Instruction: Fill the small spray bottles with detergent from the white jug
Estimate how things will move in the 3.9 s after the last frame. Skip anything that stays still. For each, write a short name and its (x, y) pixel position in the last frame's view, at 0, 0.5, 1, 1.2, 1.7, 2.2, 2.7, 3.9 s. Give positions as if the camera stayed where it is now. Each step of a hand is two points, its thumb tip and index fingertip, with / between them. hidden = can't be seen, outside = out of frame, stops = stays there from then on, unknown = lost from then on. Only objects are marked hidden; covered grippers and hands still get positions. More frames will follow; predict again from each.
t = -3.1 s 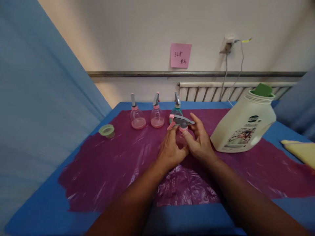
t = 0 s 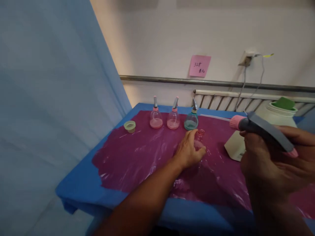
clear pink spray bottle body: (199, 144) (200, 143) (197, 141) (197, 140) (193, 135) (193, 135) (195, 137) (195, 137)
pink and grey spray head with tube: (158, 139) (126, 147) (125, 152) (133, 149) stops
left hand: (204, 149)/(199, 131) (205, 149)/(198, 129) (203, 148)/(195, 126) (201, 144)/(194, 125) (200, 140)/(186, 121) (199, 140)/(185, 120) (200, 144)/(188, 123) (201, 145)/(187, 122)

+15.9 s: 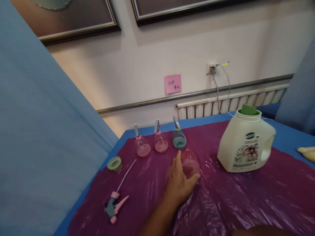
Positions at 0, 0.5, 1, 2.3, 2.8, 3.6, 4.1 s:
white detergent jug: (246, 142) (246, 142) (246, 142) (246, 136) (249, 137) (253, 141) (251, 141)
left hand: (196, 176)/(179, 152) (195, 176)/(179, 152) (196, 171)/(179, 148) (196, 171)/(180, 147) (195, 169)/(180, 147) (197, 174)/(182, 149) (198, 175)/(183, 150)

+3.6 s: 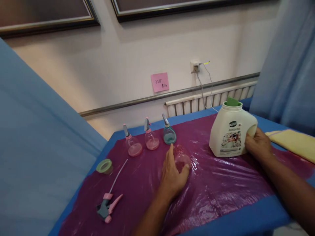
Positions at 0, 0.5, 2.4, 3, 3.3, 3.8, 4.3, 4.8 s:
clear pink spray bottle body: (182, 159) (182, 159) (183, 161) (182, 160) (182, 159) (181, 157) (176, 153) (169, 154)
white detergent jug: (231, 131) (229, 131) hidden (221, 136) (225, 134) (227, 133) (225, 134) (220, 136)
left hand: (186, 165)/(171, 145) (187, 166)/(172, 145) (187, 170)/(171, 147) (187, 170)/(171, 148) (187, 168)/(173, 149) (185, 163)/(172, 145) (181, 161)/(167, 144) (172, 162)/(161, 142)

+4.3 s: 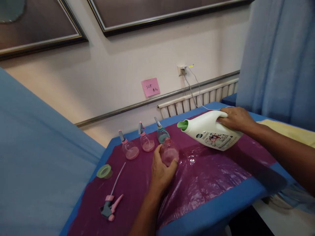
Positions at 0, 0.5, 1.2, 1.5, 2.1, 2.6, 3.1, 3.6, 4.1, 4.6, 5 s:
clear pink spray bottle body: (169, 153) (163, 154) (158, 155) (157, 155) (160, 153) (161, 154) (161, 153) (162, 152) (162, 151) (163, 150) (164, 149)
white detergent jug: (213, 131) (208, 133) (205, 137) stops
left hand: (174, 159)/(161, 145) (166, 161)/(155, 144) (158, 163)/(158, 146) (156, 163)/(156, 145) (155, 164)/(158, 146) (155, 163)/(159, 146) (154, 162)/(161, 145) (153, 160)/(161, 146) (155, 158)/(162, 145) (156, 155)/(164, 143) (154, 154)/(164, 142)
right hand: (217, 117)/(219, 118) (212, 119)/(215, 118) (207, 123)/(211, 121) (205, 124)/(209, 122) (203, 125)/(207, 123) stops

